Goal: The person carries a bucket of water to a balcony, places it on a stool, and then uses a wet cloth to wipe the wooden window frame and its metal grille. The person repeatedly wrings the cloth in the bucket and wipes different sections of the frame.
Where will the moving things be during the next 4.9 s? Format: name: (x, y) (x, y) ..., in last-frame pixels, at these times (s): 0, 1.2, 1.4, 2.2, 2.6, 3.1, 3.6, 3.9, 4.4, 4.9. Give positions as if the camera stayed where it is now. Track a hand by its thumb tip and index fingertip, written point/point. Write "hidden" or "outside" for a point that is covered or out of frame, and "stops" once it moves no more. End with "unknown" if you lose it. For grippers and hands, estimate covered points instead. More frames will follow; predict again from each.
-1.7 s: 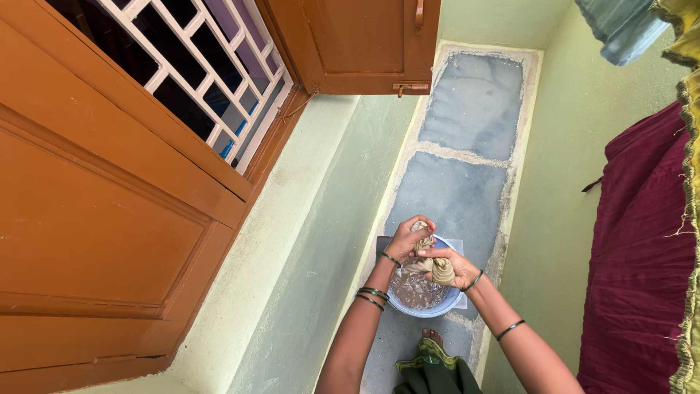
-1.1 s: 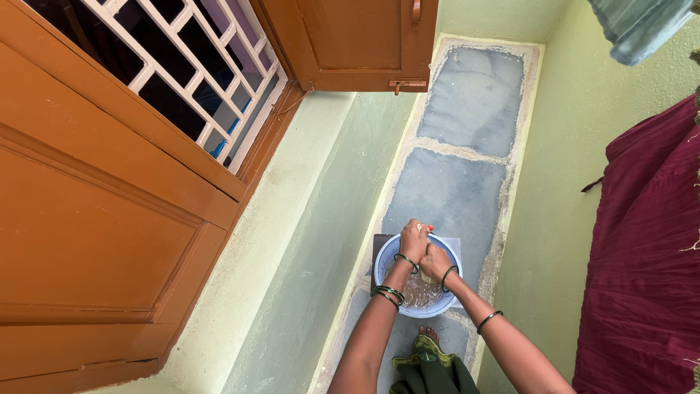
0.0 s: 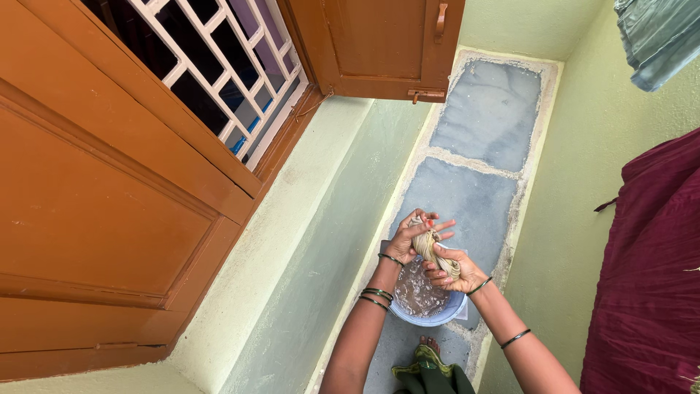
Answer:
yellowish-beige cleaning cloth: (433, 248) (426, 257) (427, 260) (430, 247) (420, 176) (382, 135) (294, 63) (312, 51) (335, 43) (350, 48)
left hand: (428, 224)/(423, 224) (416, 218)/(418, 236) (414, 223)/(419, 237) (419, 205)/(426, 226) (435, 181)/(416, 169) (375, 156)/(364, 132) (274, 32)/(283, 28) (326, 24)/(332, 21) (330, 40)/(331, 41) (312, 29)/(307, 28)
right hand: (434, 246)/(421, 256) (416, 267)/(427, 262) (417, 269)/(428, 262) (423, 255)/(431, 245) (427, 192)/(436, 171) (434, 121)/(418, 123) (388, 61)/(387, 48) (328, 27)/(325, 24) (353, 12)/(352, 13) outside

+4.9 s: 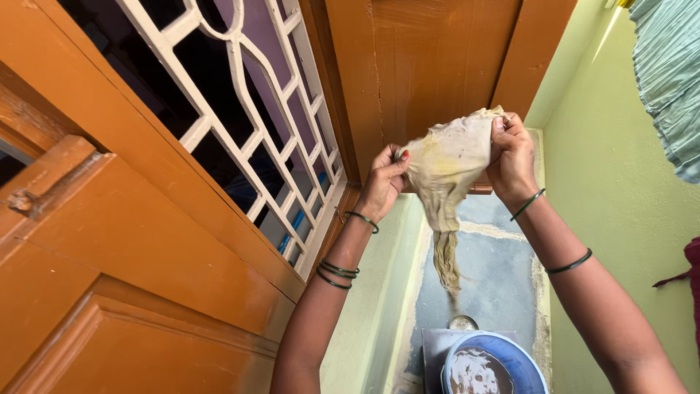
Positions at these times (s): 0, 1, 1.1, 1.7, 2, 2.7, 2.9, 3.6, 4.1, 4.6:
yellowish-beige cleaning cloth: (446, 175) (494, 219) (499, 221) (475, 206) (484, 228) (451, 196) (447, 209) (477, 208) (479, 187) (473, 187)
left hand: (404, 158)/(399, 158) (443, 240)/(423, 223) (436, 224)/(420, 208) (429, 198)/(422, 194) (413, 183)/(409, 179) (455, 174)/(456, 131) (429, 177)/(431, 138) (379, 195)/(379, 176) (385, 175)/(373, 178) (375, 167)/(377, 159)
right hand: (495, 121)/(493, 124) (530, 130)/(536, 129) (548, 134)/(556, 135) (546, 167)/(554, 173) (554, 182)/(551, 186) (464, 235)/(455, 230) (495, 222)/(475, 221) (560, 165)/(565, 163) (564, 136)/(569, 145) (580, 171)/(588, 158)

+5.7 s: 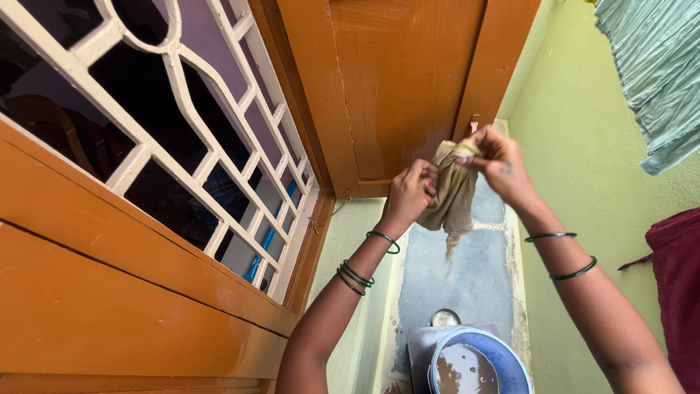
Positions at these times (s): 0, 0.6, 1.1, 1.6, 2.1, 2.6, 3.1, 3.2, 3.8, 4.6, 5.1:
yellowish-beige cleaning cloth: (452, 188) (444, 190) (434, 171) outside outside (404, 69) (371, 34) (369, 35) (379, 149) (391, 132) (428, 113)
left hand: (434, 183)/(433, 168) (418, 211)/(391, 196) (406, 162)/(393, 134) (335, 34)/outside (334, 27)/outside (340, 52)/(308, 18) (327, 59)/(312, 28) (323, 60)/(311, 29) (322, 63)/(312, 33) stops
right hand: (461, 159)/(469, 149) (469, 168)/(472, 143) (475, 122)/(481, 115) (423, 13)/outside outside (388, 82)/(384, 51) (353, 51)/(353, 9) (348, 51)/(349, 10) (369, 163)/(361, 146) (381, 138)/(383, 110) (422, 119)/(434, 91)

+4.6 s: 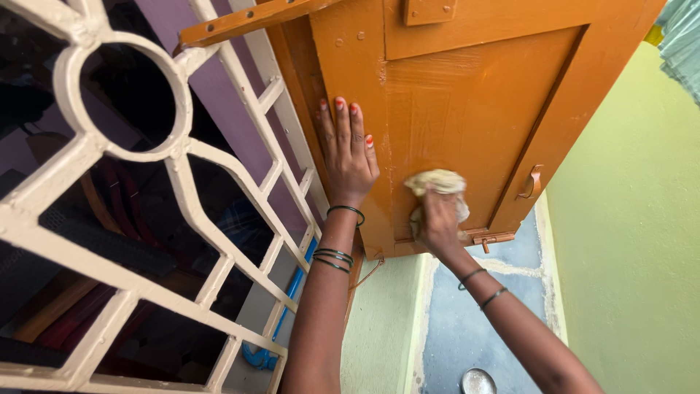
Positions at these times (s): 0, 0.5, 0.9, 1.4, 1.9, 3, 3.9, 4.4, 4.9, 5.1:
yellowish-beige cleaning cloth: (439, 199) (485, 179) (448, 151) (418, 201) (423, 252) (479, 224) (581, 78) (431, 134) (377, 135) (359, 135)
left hand: (366, 132)/(354, 102) (367, 131)/(354, 101) (367, 131)/(354, 101) (364, 131)/(352, 103) (365, 132)/(354, 106) (365, 131)/(353, 102) (363, 132)/(351, 103) (368, 138)/(351, 107) (329, 224)/(313, 193) (328, 239)/(316, 208)
right hand: (425, 204)/(430, 175) (476, 184)/(495, 156) (437, 170)/(440, 141) (412, 222)/(401, 201) (418, 263)/(405, 247) (485, 235)/(480, 214) (606, 37)/outside (428, 167)/(412, 145) unknown

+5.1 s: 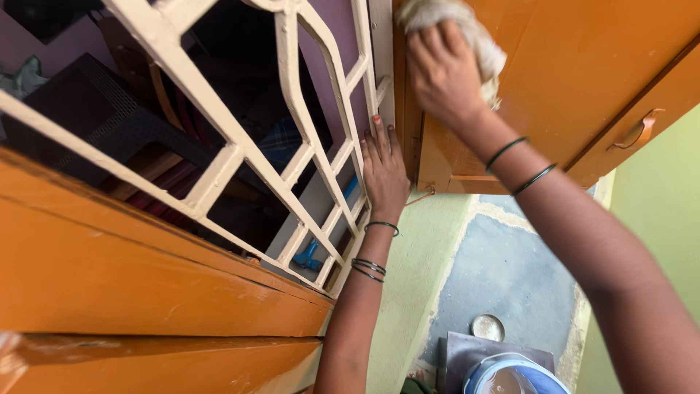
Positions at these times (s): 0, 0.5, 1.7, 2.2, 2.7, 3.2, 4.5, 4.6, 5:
yellowish-beige cleaning cloth: (459, 44) (434, 137) (429, 155) (448, 87) (439, 141) (414, 186) (428, 128) (432, 148) (426, 129)
left hand: (392, 161)/(387, 126) (392, 152)/(381, 150) (376, 184)/(375, 158) (373, 183)/(374, 157) (374, 183)/(374, 160) (375, 187)/(372, 167) (377, 186)/(371, 177) stops
right hand: (417, 68)/(420, 43) (413, 155)/(410, 134) (408, 165)/(404, 149) (424, 97)/(410, 63) (419, 152)/(416, 146) (404, 178)/(408, 172) (403, 128)/(399, 100) (401, 147)/(395, 126) (406, 123)/(396, 101)

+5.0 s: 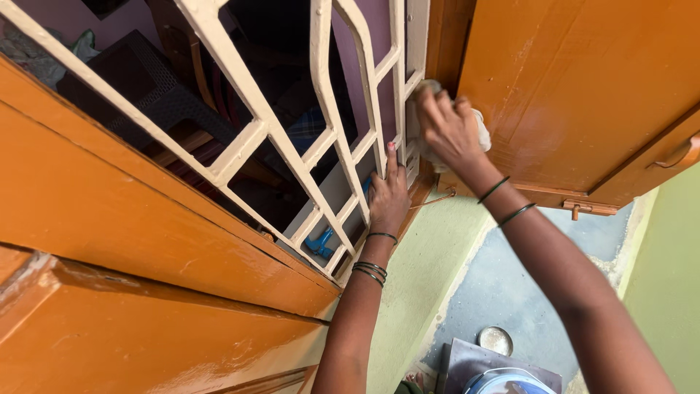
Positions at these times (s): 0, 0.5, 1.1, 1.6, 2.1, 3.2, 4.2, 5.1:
yellowish-beige cleaning cloth: (451, 126) (473, 87) (443, 188) (466, 152) (445, 170) (445, 186) (456, 237) (512, 257)
left hand: (393, 182)/(390, 170) (393, 179)/(390, 173) (391, 180)/(390, 169) (391, 178)/(389, 173) (392, 178)/(391, 175) (393, 176)/(392, 171) (388, 176)/(390, 171) (415, 227)/(417, 212)
right hand: (431, 118)/(423, 95) (449, 78)/(446, 43) (422, 190)/(428, 179) (443, 144)/(442, 123) (424, 168)/(432, 150) (423, 181)/(428, 160) (469, 223)/(449, 212) (531, 249)/(535, 237)

